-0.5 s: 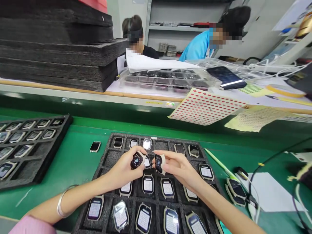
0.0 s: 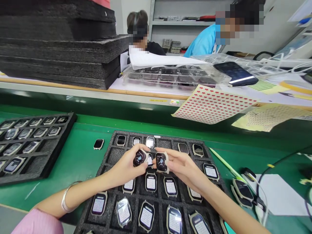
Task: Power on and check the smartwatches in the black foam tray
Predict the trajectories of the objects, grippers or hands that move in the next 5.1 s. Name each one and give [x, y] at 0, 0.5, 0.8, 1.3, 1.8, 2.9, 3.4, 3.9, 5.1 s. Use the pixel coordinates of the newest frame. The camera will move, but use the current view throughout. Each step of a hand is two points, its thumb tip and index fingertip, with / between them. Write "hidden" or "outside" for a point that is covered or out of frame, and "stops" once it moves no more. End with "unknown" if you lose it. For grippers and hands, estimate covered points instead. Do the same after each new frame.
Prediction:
silver square smartwatch: [140, 157] [142, 155] [143, 156] [144, 158] [142, 162] [140, 161] [140, 154] [141, 148] [142, 160]
silver square smartwatch: [162, 162] [161, 157] [161, 158] [160, 159] [167, 144] stops
silver square smartwatch: [183, 148] [183, 148] [183, 148] [183, 148] hidden [183, 148] hidden hidden [170, 162]
left hand: [147, 163]/[149, 152] [143, 157]/[147, 147] [144, 160]/[149, 149] [145, 162]/[150, 150] [147, 162]/[147, 154] [148, 164]/[147, 153] unknown
right hand: [166, 161]/[156, 148] [164, 155]/[157, 146] [163, 158]/[157, 147] [159, 168]/[155, 146] [165, 149]/[162, 138] [180, 145]/[179, 145] unknown

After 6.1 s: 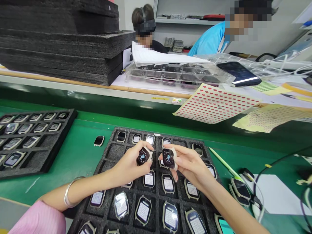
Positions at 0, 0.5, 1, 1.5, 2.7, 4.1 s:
silver square smartwatch: [169, 158] [166, 160] [168, 154] [168, 156] [183, 145] [183, 145]
silver square smartwatch: [197, 150] [197, 150] [197, 150] [197, 150] [197, 149] [177, 149]
silver square smartwatch: [121, 136] [121, 136] [121, 136] [121, 136] [121, 136] [139, 137]
left hand: [150, 161]/[153, 151] [151, 163]/[153, 152] [148, 152]/[153, 145] [150, 154]/[153, 146] [154, 158]/[153, 151] [145, 130]/[144, 135]
right hand: [174, 158]/[165, 144] [172, 159]/[162, 146] [170, 154]/[162, 140] [167, 155]/[162, 141] [193, 146]/[192, 145] [182, 147]/[171, 135]

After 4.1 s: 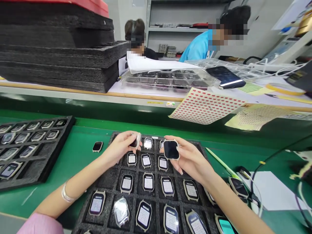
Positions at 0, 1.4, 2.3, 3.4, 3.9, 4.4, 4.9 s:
silver square smartwatch: [171, 150] [162, 160] [161, 160] [164, 156] [165, 157] [160, 156] [161, 160]
silver square smartwatch: [136, 140] [142, 161] [142, 159] [140, 152] [143, 154] [140, 156] [141, 160]
left hand: [141, 133]/[141, 139] [148, 166]/[150, 156] [149, 164]/[150, 154] [145, 159]/[146, 143] [144, 161]/[149, 147] [147, 162]/[147, 151] [148, 168]/[152, 154]
right hand: [176, 147]/[166, 137] [165, 159]/[156, 146] [164, 160]/[156, 149] [166, 152]/[159, 144] [165, 156]/[160, 142] [165, 157]/[158, 143] [167, 163]/[159, 150]

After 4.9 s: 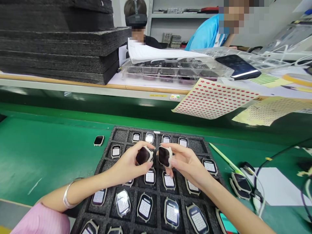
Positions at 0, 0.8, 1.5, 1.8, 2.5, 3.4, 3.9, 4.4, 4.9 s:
silver square smartwatch: [143, 155] [143, 156] [142, 153] [142, 154] [141, 155] [143, 148] [145, 150] [147, 151] [146, 152]
left hand: [150, 163]/[154, 150] [147, 163]/[153, 151] [147, 159]/[152, 146] [147, 159]/[151, 148] [146, 161]/[150, 148] [146, 150]/[148, 140] [147, 155]/[151, 142] [151, 154]/[152, 143] [152, 153]/[153, 144]
right hand: [170, 159]/[162, 145] [168, 162]/[160, 149] [167, 161]/[159, 148] [168, 160]/[160, 148] [173, 161]/[165, 148] [166, 153]/[158, 140] [165, 151]/[159, 137] [169, 151]/[162, 138] [169, 149]/[162, 138]

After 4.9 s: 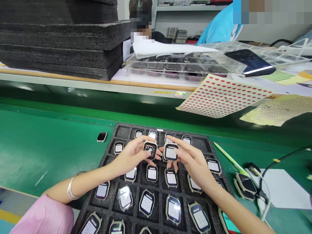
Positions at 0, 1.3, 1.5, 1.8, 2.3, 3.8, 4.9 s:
silver square smartwatch: [171, 152] [170, 153] [170, 153] [169, 152] [168, 152] [168, 153] [160, 151]
silver square smartwatch: [150, 150] [145, 152] [145, 153] [145, 153] [143, 149] [150, 150] [166, 170]
left hand: [156, 151]/[157, 142] [150, 159]/[154, 148] [151, 159]/[155, 147] [151, 159]/[155, 147] [148, 155]/[153, 143] [157, 157]/[157, 141] [175, 191]/[175, 158]
right hand: [173, 148]/[166, 136] [172, 149]/[164, 136] [171, 149]/[164, 137] [171, 149]/[164, 138] [171, 146]/[163, 137] [170, 148]/[162, 138] [174, 178]/[159, 158]

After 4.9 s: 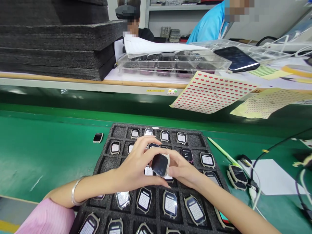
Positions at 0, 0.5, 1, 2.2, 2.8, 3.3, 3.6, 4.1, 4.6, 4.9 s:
silver square smartwatch: [154, 148] [153, 149] [154, 149] [154, 149] [161, 142] [164, 141] [161, 141] [154, 152] stops
silver square smartwatch: [160, 164] [161, 166] [161, 166] [161, 167] [153, 155] [156, 157] [157, 158] [163, 169] stops
left hand: [169, 185]/[169, 152] [166, 180]/[167, 153] [165, 180]/[167, 154] [166, 182]/[166, 154] [156, 162]/[160, 142] [158, 163]/[164, 143] [161, 168]/[165, 144] [169, 181]/[169, 153] [167, 179]/[167, 152] [169, 182]/[167, 153]
right hand: [167, 171]/[153, 154] [168, 172]/[153, 155] [168, 173]/[154, 156] [168, 174]/[153, 157] [159, 159]/[152, 148] [157, 157]/[154, 152] [161, 153]/[154, 156] [172, 174]/[161, 166] [171, 172]/[159, 162] [172, 173]/[159, 162]

